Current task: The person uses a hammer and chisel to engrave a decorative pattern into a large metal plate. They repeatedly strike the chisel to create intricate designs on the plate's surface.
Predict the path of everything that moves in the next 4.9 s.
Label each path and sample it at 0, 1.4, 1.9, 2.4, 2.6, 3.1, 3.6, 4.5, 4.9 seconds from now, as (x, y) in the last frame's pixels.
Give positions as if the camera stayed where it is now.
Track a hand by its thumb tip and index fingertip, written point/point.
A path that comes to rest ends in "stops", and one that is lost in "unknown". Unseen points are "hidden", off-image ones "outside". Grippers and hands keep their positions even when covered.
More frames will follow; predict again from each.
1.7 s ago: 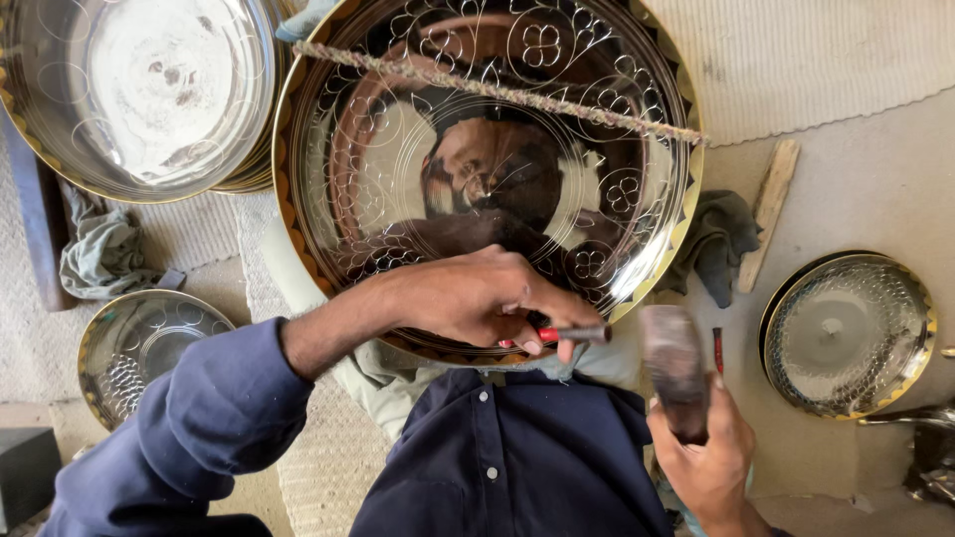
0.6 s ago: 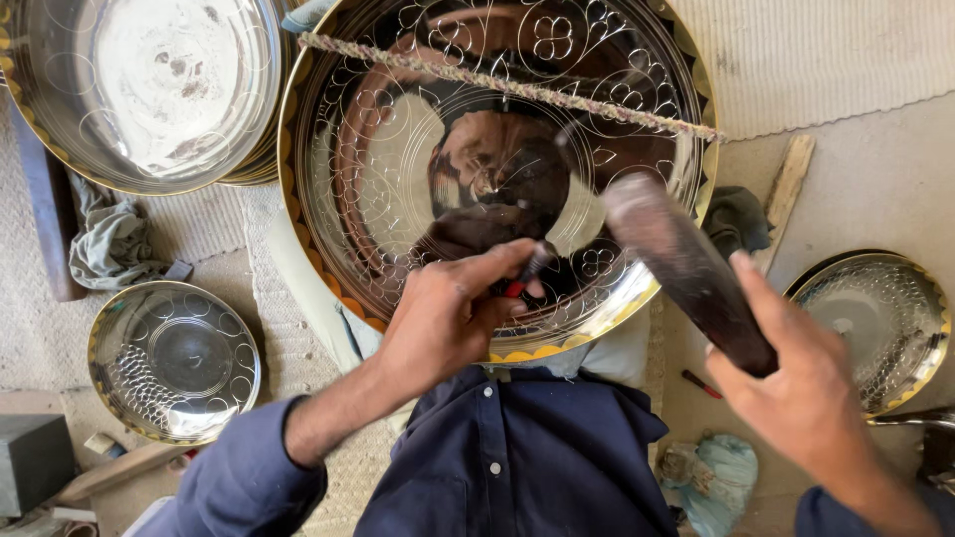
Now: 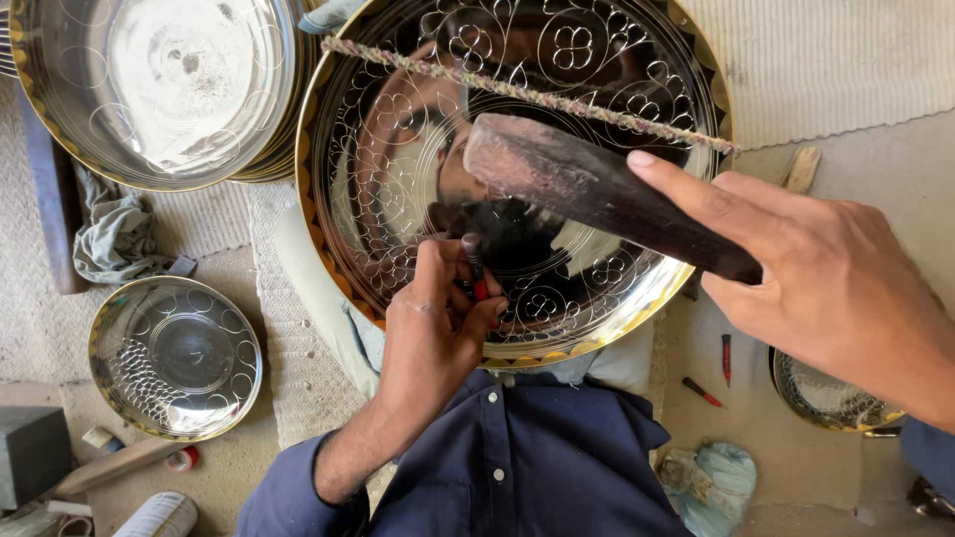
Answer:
small metal chisel with red band: (476, 268) (574, 315) (456, 243) (452, 269) (451, 287) (460, 231) (574, 259) (543, 253) (574, 269)
dark wooden mallet stick: (615, 197) (672, 323) (787, 393) (839, 208) (823, 155) (769, 305) (805, 318) (673, 248) (697, 281)
left hand: (496, 301)/(465, 255) (557, 335)/(606, 293) (482, 264)/(459, 209) (472, 276)/(449, 244) (466, 283)/(449, 276) (473, 249)/(466, 202) (561, 284)/(597, 231) (537, 268)/(560, 214) (546, 285)/(597, 243)
right hand: (712, 268)/(648, 160) (697, 383)/(711, 309) (670, 363)/(775, 341) (690, 274)/(746, 242) (684, 253)/(737, 226) (637, 331)/(673, 308) (682, 359)/(739, 319) (743, 316)/(752, 224) (725, 349)/(762, 272)

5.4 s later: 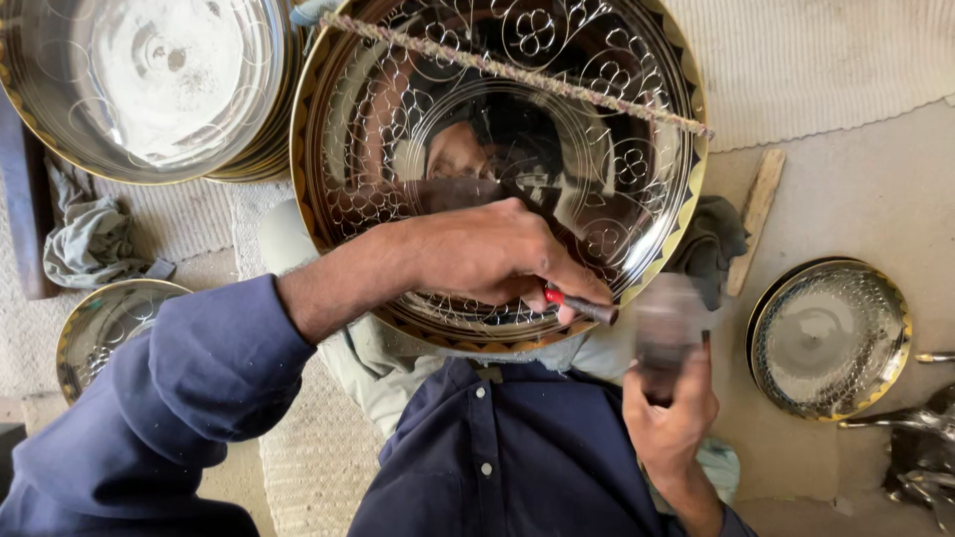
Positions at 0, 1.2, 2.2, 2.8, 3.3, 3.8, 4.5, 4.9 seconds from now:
small metal chisel with red band: (575, 303) (550, 232) (566, 279) (559, 244) (552, 249) (489, 223) (550, 258) (559, 301)
dark wooden mallet stick: (667, 340) (691, 238) (650, 318) (677, 323) (699, 277) (613, 196) (661, 272) (629, 327)
left hand: (543, 301)/(623, 304) (516, 243)/(568, 202) (533, 287)/(603, 265) (528, 266)/(586, 226) (510, 260)/(568, 223) (490, 245)/(490, 190) (508, 263)/(570, 244) (525, 303)/(586, 292)
right hand: (637, 368)/(696, 352) (702, 305)/(736, 236) (654, 359)/(693, 319) (640, 359)/(707, 330) (683, 326)/(729, 264) (698, 254)/(679, 158) (678, 327)/(709, 257) (624, 372)/(666, 338)

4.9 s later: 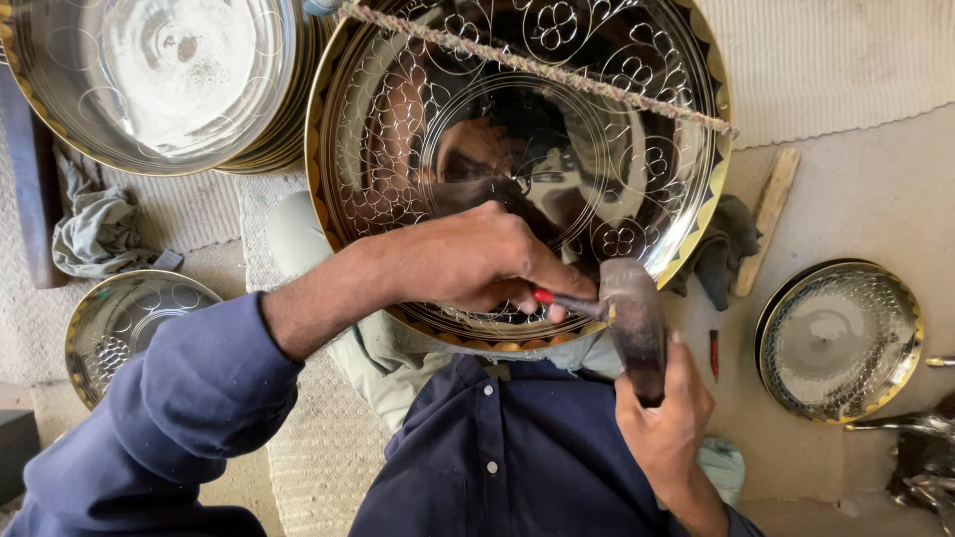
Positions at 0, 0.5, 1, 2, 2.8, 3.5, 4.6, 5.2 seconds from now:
small metal chisel with red band: (567, 303) (550, 253) (537, 234) (541, 247) (554, 294) (509, 239) (421, 263) (436, 253)
dark wooden mallet stick: (636, 330) (701, 307) (657, 241) (660, 254) (766, 364) (695, 282) (514, 187) (556, 192)
left hand: (532, 304)/(595, 294) (531, 275)/(576, 234) (513, 247)/(552, 208) (516, 265)/(552, 222) (531, 309)/(588, 284) (497, 265)/(520, 210) (450, 266)/(406, 252) (462, 269)/(426, 232)
right hand: (629, 375)/(674, 342) (661, 353)/(761, 314) (690, 304)/(713, 228) (705, 312)/(716, 231) (665, 376)/(771, 348) (694, 333)/(749, 285) (675, 235)/(564, 148) (683, 253)/(604, 152)

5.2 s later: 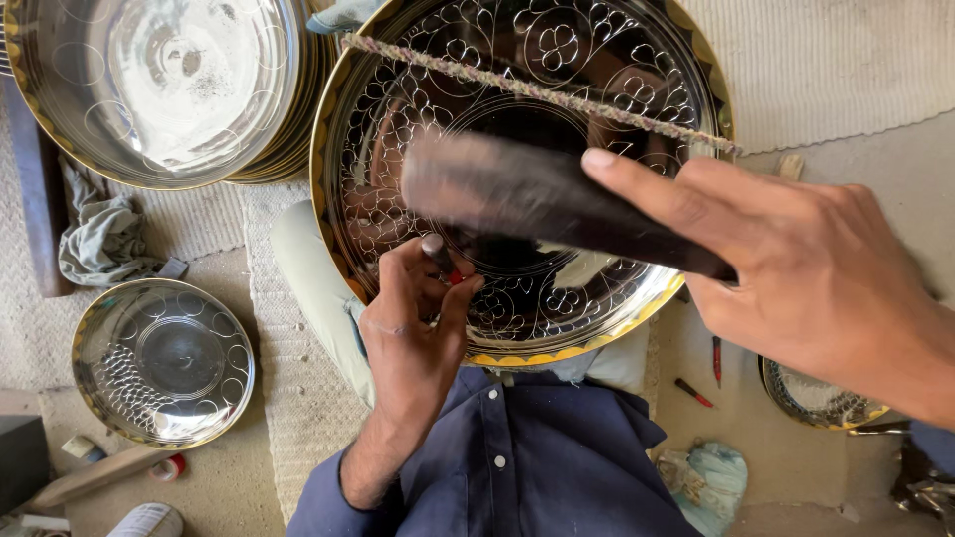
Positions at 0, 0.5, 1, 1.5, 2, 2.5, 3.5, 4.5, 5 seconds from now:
small metal chisel with red band: (445, 263) (472, 261) (492, 255) (550, 279) (561, 340) (569, 294) (568, 310) (480, 264) (548, 275)
dark wooden mallet stick: (564, 201) (619, 212) (624, 206) (693, 286) (658, 377) (707, 378) (638, 350) (602, 234) (670, 274)
left hand: (470, 278)/(434, 242) (486, 282)/(464, 235) (498, 281)/(491, 232) (520, 303)/(563, 255) (536, 347)/(600, 350) (536, 318)/(592, 281) (558, 313)/(611, 306) (496, 283)/(471, 226) (533, 303)/(568, 246)
right hand: (692, 261)/(613, 163) (749, 253)/(657, 174) (710, 295)/(677, 182) (693, 350)/(744, 271) (633, 387)/(689, 366) (623, 376)/(651, 368) (638, 401)/(680, 367) (692, 300)/(631, 213) (706, 346)/(718, 248)

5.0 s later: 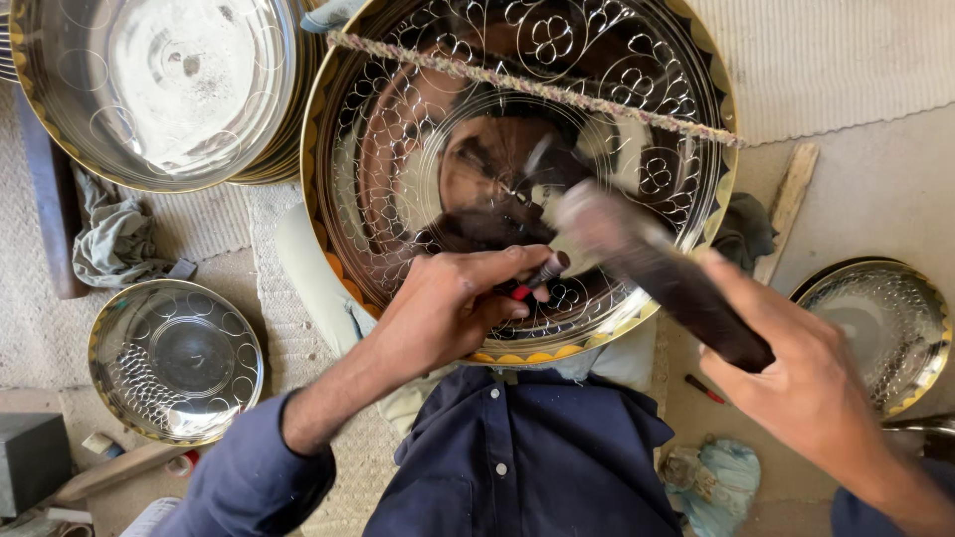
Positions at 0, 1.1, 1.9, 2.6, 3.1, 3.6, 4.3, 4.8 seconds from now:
small metal chisel with red band: (537, 277) (573, 334) (483, 259) (529, 265) (571, 312) (572, 338) (584, 340) (570, 300)
dark wooden mallet stick: (664, 276) (796, 427) (686, 298) (658, 261) (722, 323) (752, 399) (820, 436) (700, 326)
left hand: (523, 306)/(557, 249) (538, 339)/(607, 327) (509, 288)/(484, 236) (522, 297)/(536, 236) (540, 335)/(593, 301) (535, 350)/(606, 337) (550, 349)/(624, 341) (540, 318)/(593, 284)
right hand: (702, 349)/(711, 249) (673, 414)/(767, 401) (695, 356)/(735, 289) (719, 327)/(697, 224) (686, 385)/(746, 309) (677, 410)/(761, 371) (704, 421)/(807, 407) (694, 374)/(730, 320)

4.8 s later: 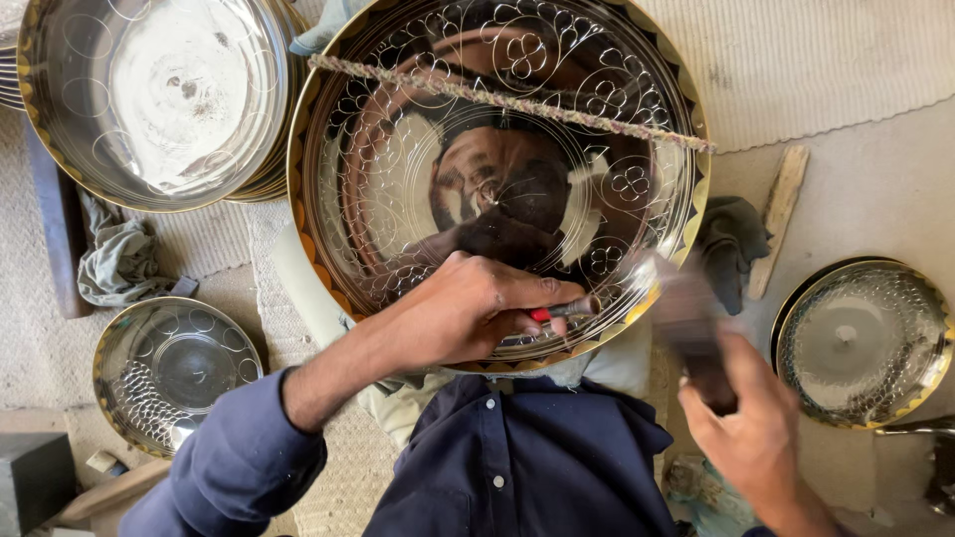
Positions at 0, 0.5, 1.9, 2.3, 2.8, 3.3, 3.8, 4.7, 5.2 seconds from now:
small metal chisel with red band: (558, 310) (517, 282) (532, 277) (551, 280) (575, 325) (574, 311) (508, 268) (466, 257) (556, 295)
dark wooden mallet stick: (691, 331) (647, 258) (662, 249) (670, 311) (759, 374) (680, 343) (652, 223) (635, 229) (738, 322)
left hand: (529, 328)/(579, 294) (502, 303)/(522, 252) (512, 306)/(540, 252) (533, 304)/(571, 263) (544, 337)/(610, 318) (533, 314)/(598, 303) (496, 292)/(511, 242) (488, 275)/(469, 236) (546, 314)/(591, 276)
right hand: (688, 380)/(719, 325) (712, 321)/(690, 233) (700, 324)/(707, 209) (680, 374)/(706, 290) (685, 392)/(773, 362) (682, 391)/(720, 349) (709, 297)/(705, 201) (688, 291)/(713, 206) (649, 371)/(712, 334)

